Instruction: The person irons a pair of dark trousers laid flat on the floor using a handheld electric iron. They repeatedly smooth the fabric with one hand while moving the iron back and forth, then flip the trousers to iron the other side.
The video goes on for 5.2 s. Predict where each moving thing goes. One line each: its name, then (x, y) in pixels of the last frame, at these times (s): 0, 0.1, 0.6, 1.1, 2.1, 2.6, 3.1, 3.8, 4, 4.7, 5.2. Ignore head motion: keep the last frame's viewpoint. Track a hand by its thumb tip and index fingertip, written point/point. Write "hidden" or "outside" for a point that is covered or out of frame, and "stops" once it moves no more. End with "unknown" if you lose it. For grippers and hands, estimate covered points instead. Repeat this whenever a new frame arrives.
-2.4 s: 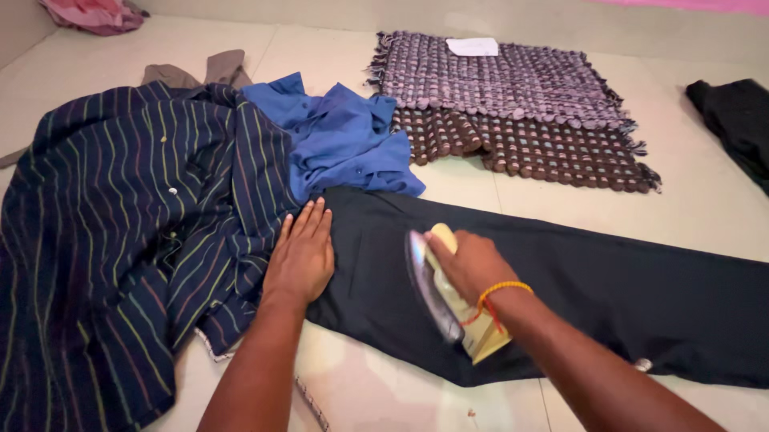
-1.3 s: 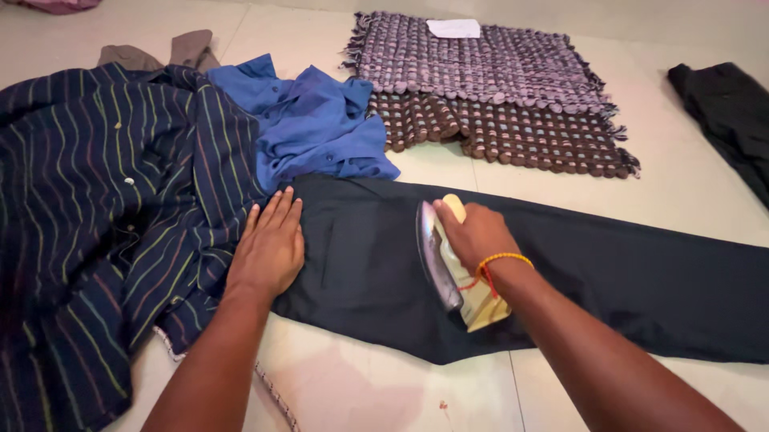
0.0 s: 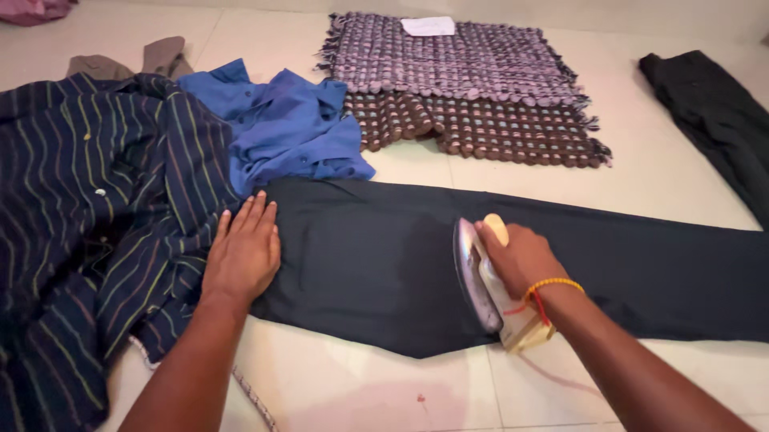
yellow electric iron: (497, 286) (500, 301) (502, 272) (493, 274) (491, 279) (495, 256) (513, 269) (534, 292) (533, 270) (602, 294) (654, 369)
left hand: (273, 230)/(270, 202) (271, 232)/(268, 203) (404, 236)/(375, 195) (401, 244)/(372, 201) (394, 244)/(370, 199) stops
right hand: (479, 223)/(498, 246) (484, 240)/(501, 260) (490, 209)/(501, 249) (749, 282)/outside (503, 250)/(512, 268) (490, 224)/(507, 234) (507, 236)/(529, 241) (532, 267)/(550, 270) (531, 243)/(550, 248) (604, 289)/(606, 290) (662, 406)/(659, 388)

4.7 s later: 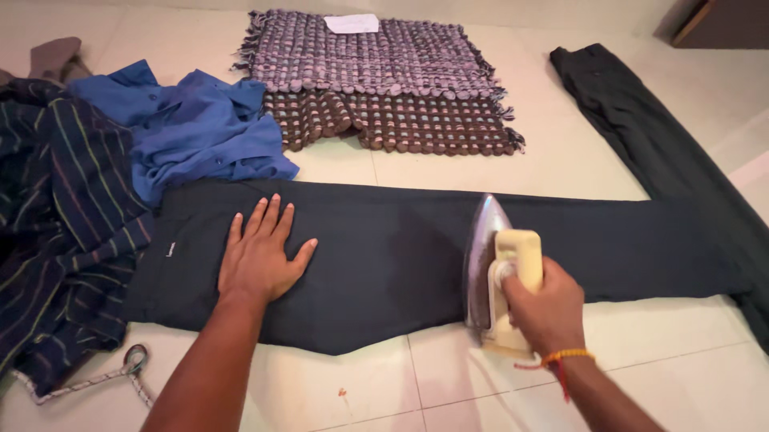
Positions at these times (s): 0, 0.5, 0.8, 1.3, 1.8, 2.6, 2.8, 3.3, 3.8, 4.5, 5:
yellow electric iron: (501, 278) (553, 344) (573, 365) (572, 357) (572, 357) (572, 357) (572, 357) (572, 357) (572, 357) (561, 356) (508, 300)
dark navy trousers: (433, 257) (433, 257) (433, 257) (433, 257) (424, 251) (411, 258) (408, 258) (416, 259) (430, 256) stops
right hand: (506, 273)/(512, 274) (566, 377)/(564, 361) (566, 389)/(575, 367) (643, 311)/(639, 295) (680, 283)/(674, 285) (694, 259)/(703, 277) (686, 260)/(705, 278) (679, 267)/(694, 290) (687, 249)/(716, 247) (565, 409)/(558, 375) (499, 271)/(511, 299)

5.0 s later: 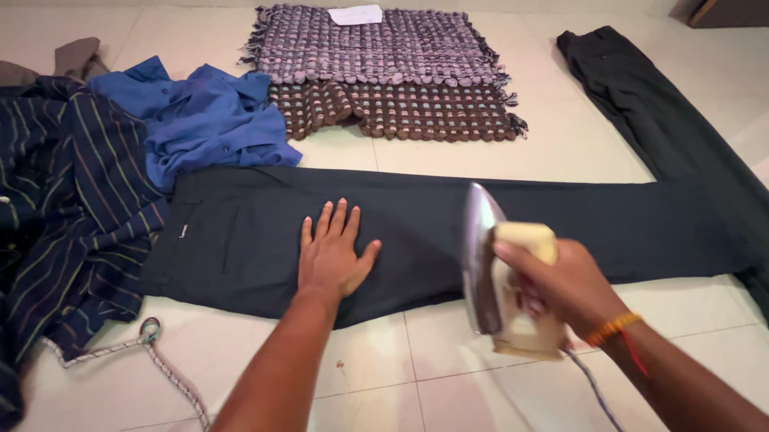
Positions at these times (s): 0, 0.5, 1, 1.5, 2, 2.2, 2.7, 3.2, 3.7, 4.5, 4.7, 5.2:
yellow electric iron: (509, 276) (390, 250) (387, 251) (388, 265) (387, 235) (392, 241) (409, 257) (427, 262) (427, 238) (438, 237) (445, 257) (454, 233)
left hand: (376, 244)/(354, 208) (328, 227)/(318, 195) (324, 228)/(316, 196) (330, 230)/(314, 195) (328, 229)/(314, 194) (329, 229)/(316, 195) (325, 228)/(311, 195) (328, 227)/(315, 193) (320, 227)/(307, 193) (381, 234)/(367, 194) (384, 237)/(366, 196) (388, 239)/(369, 196)
right hand: (501, 250)/(514, 277) (378, 190)/(385, 220) (370, 192)/(381, 222) (372, 212)/(381, 244) (368, 178)/(377, 209) (373, 187)/(383, 218) (394, 207)/(400, 233) (411, 212)/(421, 242) (408, 187)/(418, 217) (418, 183)/(427, 216) (425, 206)/(436, 240) (438, 180)/(445, 211)

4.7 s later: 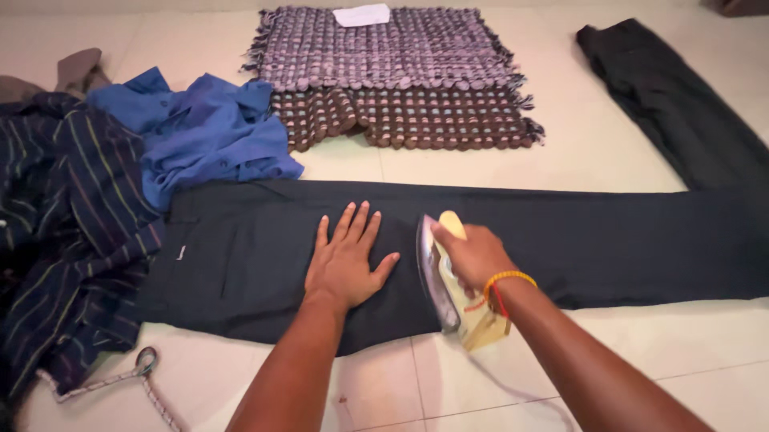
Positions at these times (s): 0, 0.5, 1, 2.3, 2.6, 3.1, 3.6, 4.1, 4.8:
yellow electric iron: (459, 281) (470, 252) (487, 292) (498, 246) (506, 266) (509, 255) (529, 269) (526, 244) (536, 279)
left hand: (395, 256)/(376, 212) (399, 257)/(379, 212) (396, 258)/(375, 213) (395, 256)/(377, 213) (395, 257)/(378, 213) (395, 257)/(377, 213) (396, 254)/(379, 212) (437, 242)/(407, 196) (434, 254)/(401, 205)
right hand: (438, 225)/(450, 260) (453, 196)/(460, 228) (470, 237)/(477, 269) (483, 191)/(492, 225) (491, 213)/(503, 249) (494, 202)/(503, 236) (513, 215)/(521, 251) (506, 193)/(518, 222) (514, 225)/(526, 253)

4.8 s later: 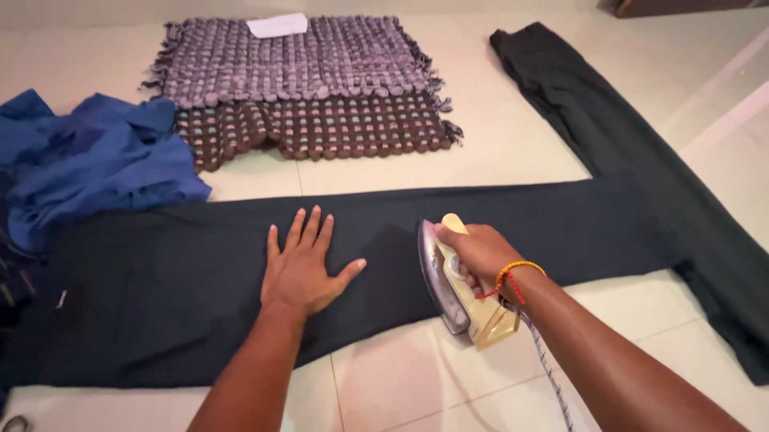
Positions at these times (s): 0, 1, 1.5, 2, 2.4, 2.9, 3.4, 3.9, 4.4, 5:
yellow electric iron: (464, 281) (452, 234) (458, 259) (436, 239) (430, 275) (412, 241) (389, 261) (377, 263) (365, 278) (345, 287)
right hand: (439, 227)/(453, 255) (428, 179)/(438, 209) (436, 207)/(448, 234) (414, 182)/(424, 208) (407, 218)/(422, 242) (388, 186)/(402, 208) (357, 206)/(379, 231) (344, 209)/(367, 234) (338, 220)/(360, 241) (312, 231)/(333, 251)

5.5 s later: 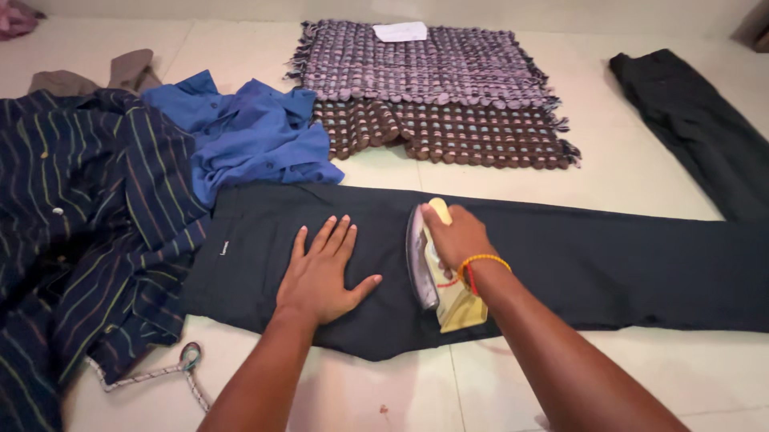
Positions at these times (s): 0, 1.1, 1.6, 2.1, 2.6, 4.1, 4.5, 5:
yellow electric iron: (442, 266) (411, 257) (389, 308) (377, 260) (401, 299) (359, 283) (357, 254) (328, 273)
left hand: (377, 280)/(350, 225) (319, 281)/(296, 223) (312, 275)/(289, 224) (310, 268)/(290, 220) (311, 281)/(287, 223) (228, 245)/(232, 214) (222, 247)/(230, 216) (216, 247)/(214, 215)
right hand: (424, 207)/(437, 232) (394, 199)/(410, 220) (360, 251)/(383, 275) (350, 201)/(373, 222) (373, 243)/(394, 255) (325, 231)/(353, 250) (320, 208)/(350, 218) (288, 236)/(320, 247)

